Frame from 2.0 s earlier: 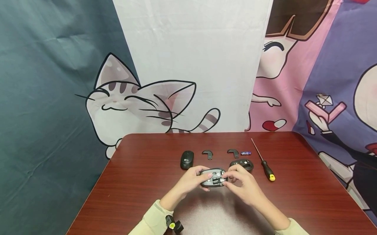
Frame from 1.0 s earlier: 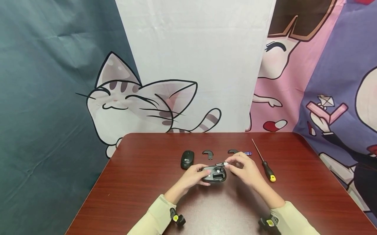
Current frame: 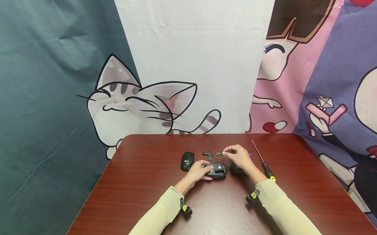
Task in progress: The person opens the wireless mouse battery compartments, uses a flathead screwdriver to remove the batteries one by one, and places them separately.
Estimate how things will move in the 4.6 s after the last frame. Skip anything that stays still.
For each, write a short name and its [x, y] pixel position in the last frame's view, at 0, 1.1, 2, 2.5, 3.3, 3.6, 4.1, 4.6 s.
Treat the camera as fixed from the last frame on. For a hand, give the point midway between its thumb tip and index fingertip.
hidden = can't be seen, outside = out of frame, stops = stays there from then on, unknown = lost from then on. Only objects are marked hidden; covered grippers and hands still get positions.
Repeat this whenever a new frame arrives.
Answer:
left hand: [212, 166] [213, 166] [207, 162] [190, 158] [183, 162] [184, 162] [184, 162] [186, 156]
right hand: [224, 153] [223, 155] [222, 154] [206, 153] [190, 160] [189, 162] [188, 162] [189, 156]

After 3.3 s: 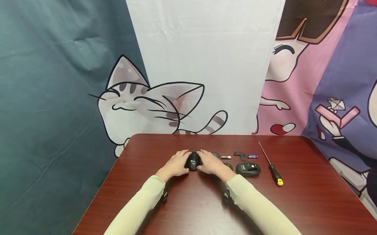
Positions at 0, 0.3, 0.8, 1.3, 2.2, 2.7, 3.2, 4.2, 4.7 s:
black wireless mouse: [193, 161] [192, 161] [192, 161] [194, 157] [206, 158] [219, 170] [226, 178] stops
black curved battery cover: hidden hidden hidden hidden [207, 148] [220, 157] [227, 164] [227, 165] [225, 166]
left hand: [189, 162] [190, 162] [190, 162] [192, 156] [204, 151] [216, 159] [223, 165] [224, 172] [222, 173]
right hand: [196, 160] [195, 162] [194, 162] [195, 156] [209, 153] [223, 163] [228, 170] [230, 170] [228, 166]

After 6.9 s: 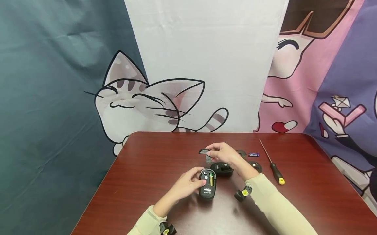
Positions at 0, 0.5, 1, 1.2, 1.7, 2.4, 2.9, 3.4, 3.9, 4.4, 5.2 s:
black wireless mouse: [207, 183] [202, 186] [199, 188] [198, 188] [195, 187] [199, 180] [201, 178] [202, 178] [203, 179] [204, 181] [206, 182]
black curved battery cover: [206, 153] [198, 151] [195, 152] stops
left hand: [207, 178] [202, 179] [199, 183] [198, 183] [195, 181] [198, 171] [200, 171] [201, 170] [203, 172] [204, 174] [206, 177]
right hand: [206, 152] [198, 151] [195, 152] [195, 152] [195, 152] [208, 147] [232, 147] [254, 154] [271, 159] [277, 168] [277, 175]

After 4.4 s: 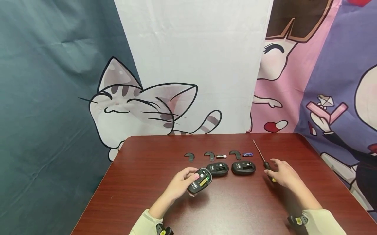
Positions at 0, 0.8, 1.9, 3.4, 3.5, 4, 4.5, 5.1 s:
black wireless mouse: [200, 181] [201, 182] [202, 180] [211, 179] stops
black and yellow screwdriver: [266, 164] [266, 165] [280, 147] hidden hidden hidden hidden hidden
left hand: [199, 175] [201, 177] [202, 176] [210, 174] [210, 174] stops
right hand: [269, 166] [270, 173] [292, 147] [289, 149] [288, 150] [282, 153] [274, 152] [270, 155]

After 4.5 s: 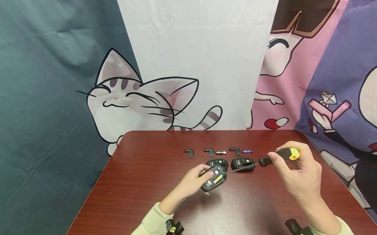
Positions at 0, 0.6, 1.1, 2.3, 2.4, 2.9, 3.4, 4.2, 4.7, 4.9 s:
black wireless mouse: [213, 178] [213, 178] [213, 178] [212, 177] [212, 177] [212, 173] stops
black and yellow screwdriver: [262, 163] [260, 162] [263, 163] [251, 170] [250, 172] [266, 156] [282, 151] [260, 166] [257, 164] [261, 159]
left hand: [213, 173] [213, 174] [213, 174] [213, 172] [213, 172] [212, 168] [213, 164] [212, 166] [209, 164] [208, 164]
right hand: [277, 150] [273, 153] [276, 155] [262, 168] [261, 170] [281, 147] [300, 139] [276, 160] [272, 158] [277, 149]

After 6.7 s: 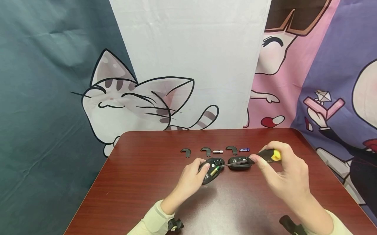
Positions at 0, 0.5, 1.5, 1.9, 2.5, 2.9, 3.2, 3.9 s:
black and yellow screwdriver: [251, 160] [256, 155] [253, 154] [257, 151] [263, 150] [262, 151] [259, 150] [246, 152]
right hand: [262, 152] [263, 143] [265, 144] [270, 143] [279, 138] [275, 140] [272, 139] [252, 141]

